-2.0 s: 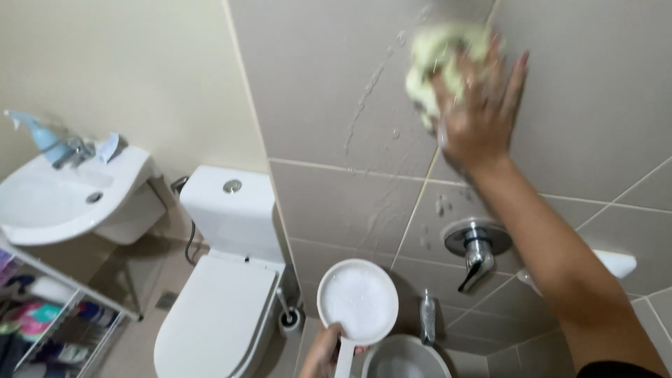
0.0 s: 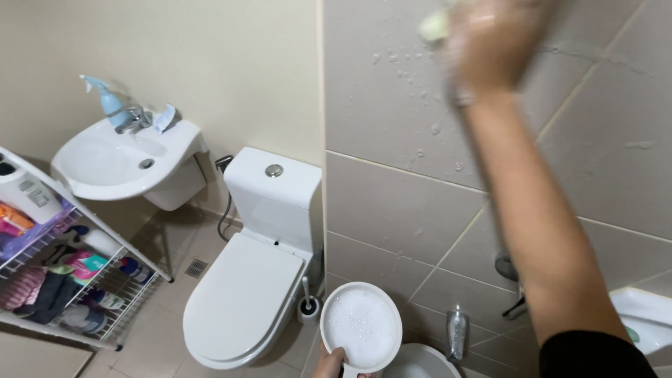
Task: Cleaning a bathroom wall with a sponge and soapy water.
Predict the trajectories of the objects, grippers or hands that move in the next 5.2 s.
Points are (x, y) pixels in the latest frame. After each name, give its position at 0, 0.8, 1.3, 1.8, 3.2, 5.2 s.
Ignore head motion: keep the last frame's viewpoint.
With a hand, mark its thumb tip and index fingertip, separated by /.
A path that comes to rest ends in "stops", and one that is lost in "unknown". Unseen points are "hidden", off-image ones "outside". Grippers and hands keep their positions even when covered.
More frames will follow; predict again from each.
pale yellow sponge cloth: hidden (410, 90) (424, 237) hidden (395, 264) hidden
white plastic water dipper: (361, 328) (327, 336) (338, 357) (329, 366) outside outside
left hand: (344, 352)/(332, 324) (314, 367)/(307, 353) outside/(309, 363) outside outside outside

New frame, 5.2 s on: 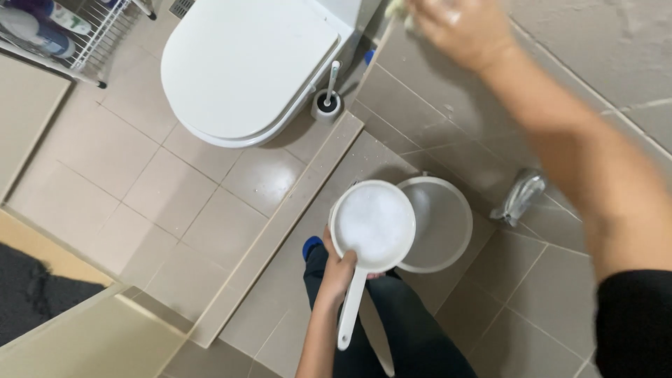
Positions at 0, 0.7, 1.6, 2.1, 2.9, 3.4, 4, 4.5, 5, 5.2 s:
pale yellow sponge cloth: hidden (407, 77) (399, 141) (474, 156) (376, 210) (479, 162) outside outside (635, 140) (609, 155)
white plastic water dipper: (373, 228) (358, 216) (361, 232) (363, 235) (429, 265) (500, 258) (506, 246) (503, 248) (495, 251) (491, 261)
left hand: (350, 253)/(326, 224) (343, 241)/(317, 219) (354, 254)/(347, 251) (349, 263)/(333, 242) (399, 295)/(381, 246) (467, 285)/(443, 242) (474, 276)/(460, 241) (477, 277)/(457, 231) (474, 282)/(448, 247) (470, 292)/(440, 249)

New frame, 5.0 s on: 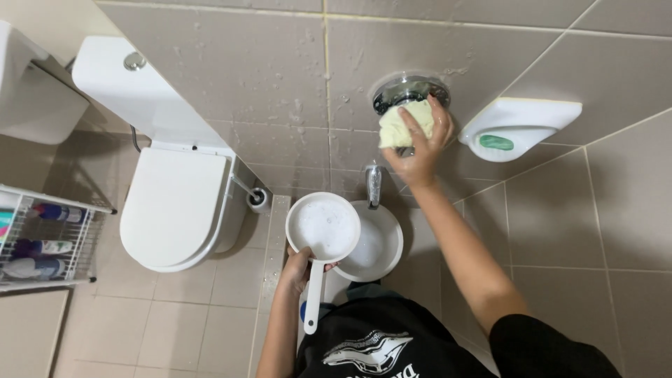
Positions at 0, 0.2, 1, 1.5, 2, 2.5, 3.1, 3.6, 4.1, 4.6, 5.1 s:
pale yellow sponge cloth: (405, 124) (406, 137) (373, 157) (360, 210) (349, 235) (349, 235) (355, 267) (341, 241) (367, 177) (410, 70) (427, 98)
white plastic water dipper: (322, 229) (323, 236) (307, 243) (316, 256) (310, 263) (302, 269) (293, 264) (321, 255) (353, 244) (365, 223) (367, 226)
left hand: (312, 252)/(303, 243) (312, 257)/(298, 246) (298, 269)/(284, 256) (308, 278)/(301, 267) (301, 283)/(285, 274) (296, 285)/(287, 278) (288, 280)/(276, 275) (309, 274)/(290, 259) (340, 266)/(322, 249) (355, 251)/(341, 229) (358, 251)/(340, 235)
right hand: (386, 139)/(397, 113) (375, 146)/(385, 142) (366, 164)/(375, 155) (368, 197)/(376, 183) (371, 248)/(366, 241) (353, 251)/(354, 239) (352, 268)/(358, 261) (342, 255)/(344, 243) (341, 258)/(335, 229) (407, 98)/(414, 74) (399, 139)/(385, 123)

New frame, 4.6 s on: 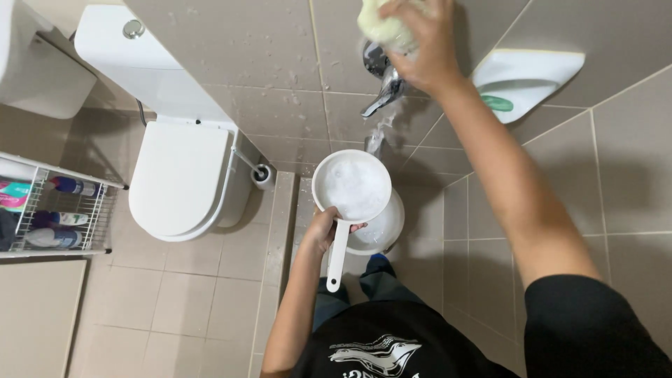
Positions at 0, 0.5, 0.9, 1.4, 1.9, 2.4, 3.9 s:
pale yellow sponge cloth: (386, 23) (408, 56) (389, 96) (375, 114) (359, 187) (364, 160) (337, 225)
white plastic water dipper: (352, 188) (355, 192) (352, 200) (327, 220) (328, 232) (330, 244) (339, 225)
left hand: (340, 214)/(329, 195) (345, 215)/(330, 202) (346, 224)/(332, 211) (327, 244)/(316, 235) (327, 255)/(322, 251) (324, 265)/(300, 257) (333, 244)/(311, 234)
right hand: (383, 53)/(388, 26) (380, 100)/(365, 82) (388, 106)/(394, 92) (361, 112)/(370, 100) (370, 181)/(359, 171) (361, 161)/(357, 155) (339, 221)/(335, 201)

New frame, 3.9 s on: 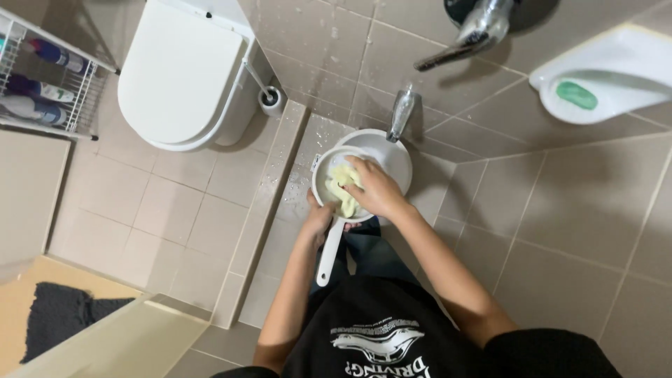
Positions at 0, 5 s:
pale yellow sponge cloth: (344, 187) outside
right hand: (349, 184)/(351, 160) outside

